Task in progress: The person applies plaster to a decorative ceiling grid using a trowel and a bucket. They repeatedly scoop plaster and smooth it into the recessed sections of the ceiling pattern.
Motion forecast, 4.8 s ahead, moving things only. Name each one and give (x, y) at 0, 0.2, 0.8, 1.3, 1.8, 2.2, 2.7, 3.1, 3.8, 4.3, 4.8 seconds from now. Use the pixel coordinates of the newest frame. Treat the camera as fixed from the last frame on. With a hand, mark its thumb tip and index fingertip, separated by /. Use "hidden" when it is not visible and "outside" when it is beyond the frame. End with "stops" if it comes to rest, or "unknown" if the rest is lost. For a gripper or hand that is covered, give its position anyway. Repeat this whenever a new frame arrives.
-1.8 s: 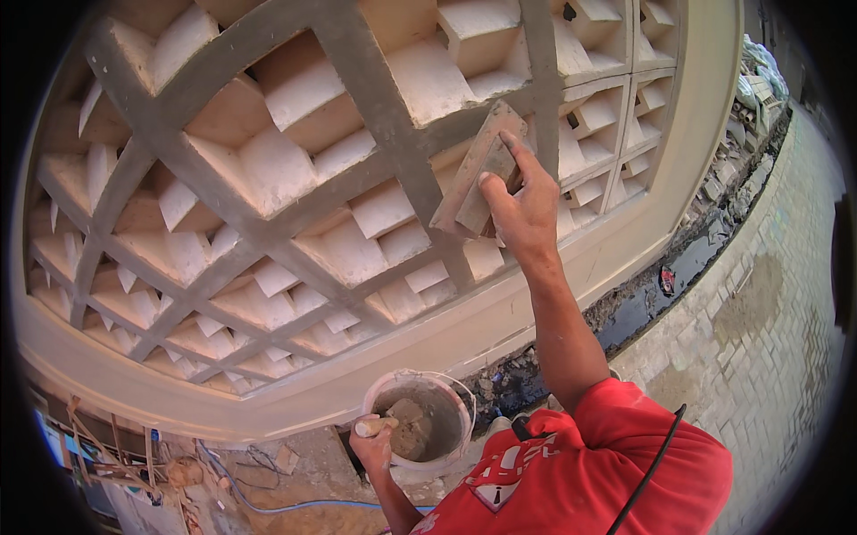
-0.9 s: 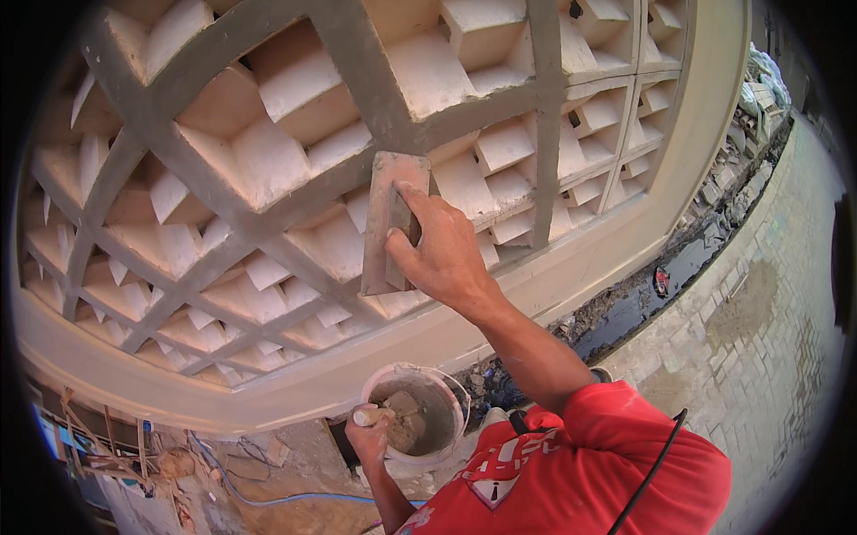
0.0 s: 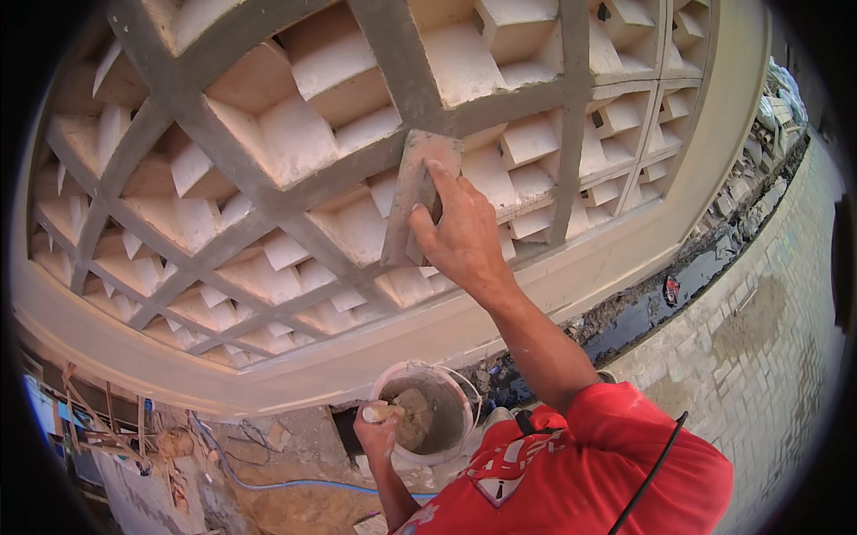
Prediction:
rectangular plastering trowel: (419, 198) (465, 243) (499, 198) (501, 195) (530, 201) (545, 151) (564, 148) (490, 187) (567, 128) (564, 123) (559, 144)
pale plastic bucket of plaster: (422, 412) (422, 411) (422, 409) (428, 411) (433, 410) (434, 404) (438, 397) (437, 392) (433, 394) (438, 392) (442, 394)
small wooden-handled scooping trowel: (382, 413) (382, 416) (383, 417) (389, 419) (393, 418) (394, 407) (396, 401) (397, 393) (393, 398) (396, 394) (400, 397)
left hand: (395, 415)/(383, 406) (395, 417)/(383, 407) (395, 416)/(382, 410) (403, 417)/(390, 411) (406, 416)/(393, 410) (407, 407)/(393, 399) (410, 402)/(396, 393) (410, 396)/(398, 387) (406, 400)/(393, 391) (409, 397)/(397, 387) (413, 399)/(401, 389)
right hand: (431, 211)/(441, 168) (469, 245)/(462, 193) (522, 195)/(493, 167) (523, 193)/(490, 165) (549, 204)/(526, 164) (546, 170)/(556, 120) (569, 159)/(580, 119) (507, 188)/(512, 147) (573, 132)/(578, 104) (571, 133)/(581, 102) (568, 153)/(571, 114)

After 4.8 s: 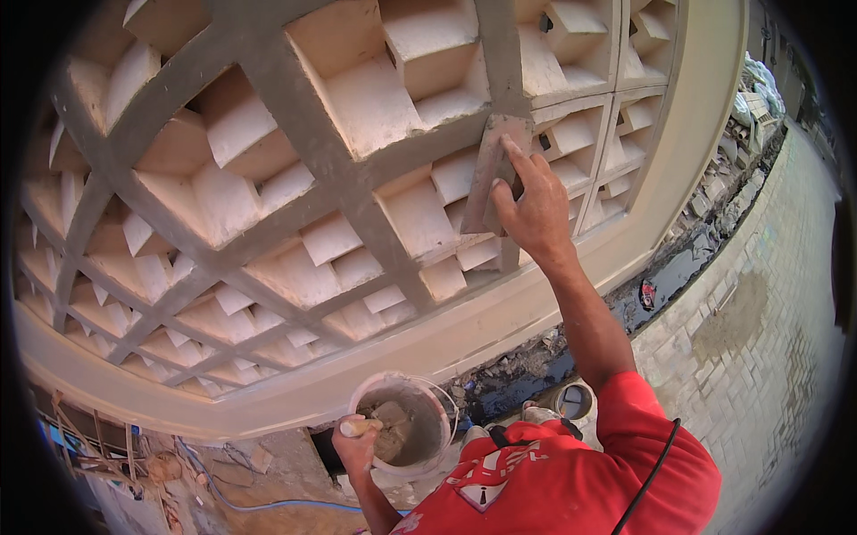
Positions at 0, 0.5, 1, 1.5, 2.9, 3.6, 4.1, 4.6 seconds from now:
rectangular plastering trowel: (495, 175) (510, 193) (516, 217) (524, 194) (500, 160) (382, 242) (345, 270) (379, 232)
pale plastic bucket of plaster: (400, 423) (404, 422) (407, 417) (411, 416) (413, 416) (387, 432) (382, 435) (382, 439)
small wooden-handled scooping trowel: (360, 427) (364, 425) (369, 420) (371, 419) (380, 418) (349, 433) (347, 438) (345, 441)
left hand: (372, 428)/(360, 419) (378, 427)/(366, 419) (382, 423)/(369, 415) (385, 422)/(372, 414) (390, 420)/(378, 413) (362, 433)/(350, 426) (358, 439)/(346, 432) (356, 440)/(345, 432)
right hand: (504, 185)/(509, 140) (517, 204)/(510, 162) (528, 223)/(517, 186) (529, 204)/(518, 165) (510, 167)/(506, 121) (394, 244)/(406, 195) (355, 268)/(360, 223) (388, 238)/(399, 189)

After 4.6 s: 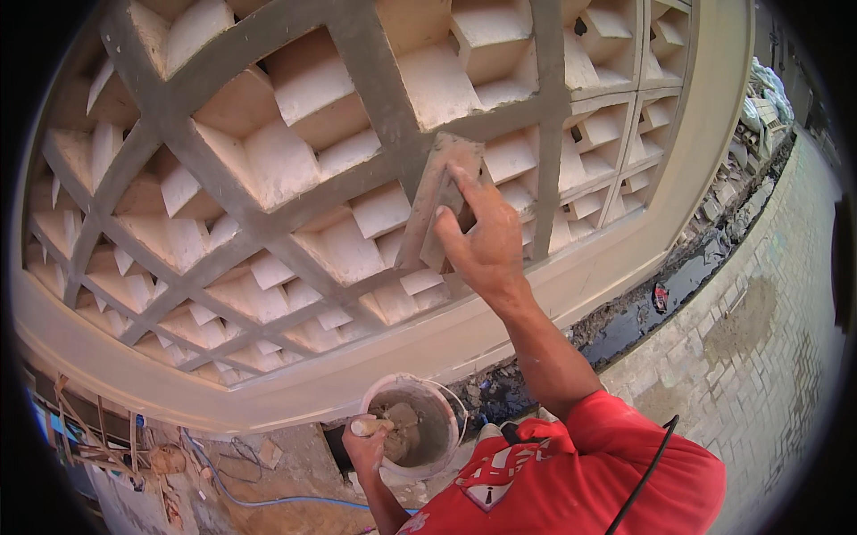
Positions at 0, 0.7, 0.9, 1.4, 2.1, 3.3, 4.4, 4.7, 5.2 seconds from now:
rectangular plastering trowel: (439, 202) (498, 160) (420, 233) (616, 131) (592, 96) (584, 98) (557, 100) (574, 89) (493, 167)
pale plastic bucket of plaster: (410, 425) (413, 409) (417, 414) (416, 414) (433, 404) (427, 409) (428, 414) (428, 413) (426, 407)
small wooden-handled scooping trowel: (371, 427) (374, 415) (380, 414) (381, 416) (400, 408) (395, 414) (396, 419) (395, 418) (389, 413)
left hand: (382, 426)/(371, 418) (388, 417)/(374, 408) (393, 416)/(379, 409) (395, 418)/(380, 411) (410, 409)/(399, 402) (404, 415)/(393, 407) (405, 418)/(394, 412) (408, 417)/(393, 411) (402, 413)/(389, 406)
right hand: (449, 207)/(460, 164) (500, 164)/(512, 131) (438, 235)/(437, 189) (637, 112)/(614, 90) (574, 66)/(564, 61) (566, 62)/(560, 53) (541, 67)/(528, 73) (566, 61)/(546, 55) (501, 184)/(496, 133)

